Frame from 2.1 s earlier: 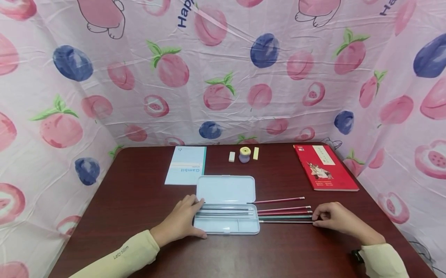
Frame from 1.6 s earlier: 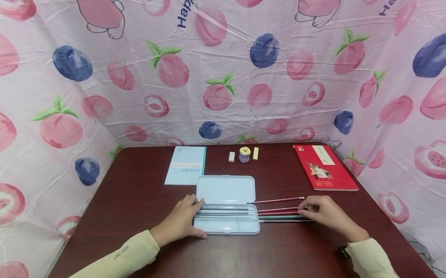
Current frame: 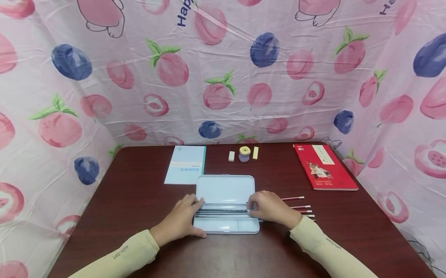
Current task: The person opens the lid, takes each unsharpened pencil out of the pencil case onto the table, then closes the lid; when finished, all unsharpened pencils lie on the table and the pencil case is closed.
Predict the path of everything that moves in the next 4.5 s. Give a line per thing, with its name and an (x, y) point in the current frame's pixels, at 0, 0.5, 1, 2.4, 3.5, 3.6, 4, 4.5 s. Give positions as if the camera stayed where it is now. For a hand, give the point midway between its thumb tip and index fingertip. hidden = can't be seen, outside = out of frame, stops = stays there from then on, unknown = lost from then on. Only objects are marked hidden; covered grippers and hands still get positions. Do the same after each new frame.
gray unsharpened pencil: (224, 210) (225, 209) (227, 210) (279, 218) (286, 220) stops
right hand: (253, 212) (254, 212) (259, 212) (311, 220) (318, 223) stops

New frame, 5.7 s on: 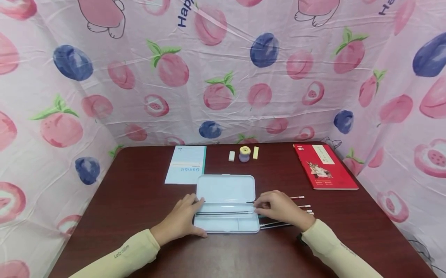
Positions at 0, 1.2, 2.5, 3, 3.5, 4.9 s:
dark blue unsharpened pencil: (223, 213) (223, 214) (260, 216) (279, 220) (290, 224) (290, 231)
right hand: (258, 211) (253, 212) (289, 217) (309, 222) (321, 225) (321, 232)

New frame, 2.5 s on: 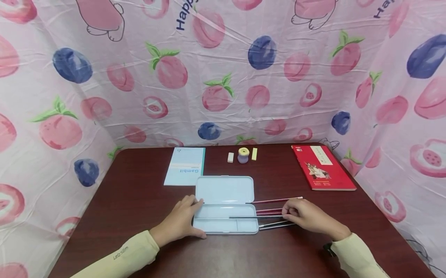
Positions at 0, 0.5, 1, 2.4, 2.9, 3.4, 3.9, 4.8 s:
dark blue unsharpened pencil: (259, 217) (277, 220) (288, 225) (289, 231) stops
right hand: (287, 217) (308, 222) (320, 225) (320, 232) (317, 231) (303, 220) (258, 213) (252, 213)

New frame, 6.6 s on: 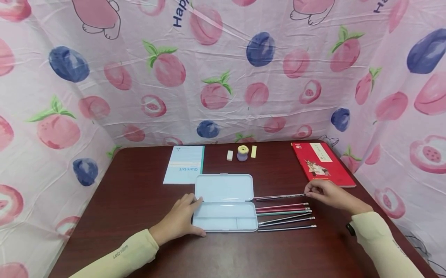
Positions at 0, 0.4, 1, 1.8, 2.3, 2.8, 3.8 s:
right hand: (310, 196) (301, 194) (297, 195) (284, 185) (254, 173) (252, 180) unknown

